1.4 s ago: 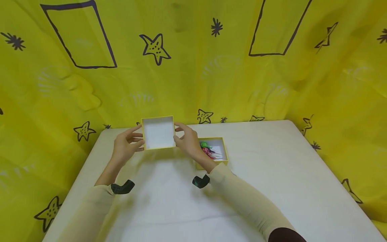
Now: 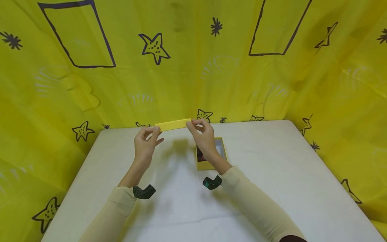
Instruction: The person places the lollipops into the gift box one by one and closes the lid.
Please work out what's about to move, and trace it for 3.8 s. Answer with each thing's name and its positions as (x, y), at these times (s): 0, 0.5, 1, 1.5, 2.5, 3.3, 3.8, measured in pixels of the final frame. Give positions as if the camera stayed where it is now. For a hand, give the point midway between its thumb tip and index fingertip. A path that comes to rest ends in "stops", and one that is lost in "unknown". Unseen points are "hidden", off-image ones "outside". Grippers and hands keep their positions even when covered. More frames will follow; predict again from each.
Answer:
yellow gift box lid: (174, 124) (188, 132) (201, 142) (210, 145) (211, 151) stops
left hand: (161, 130) (174, 137) (189, 147) (199, 153) (200, 158) stops
right hand: (192, 124) (206, 131) (220, 146) (228, 150) (229, 156) stops

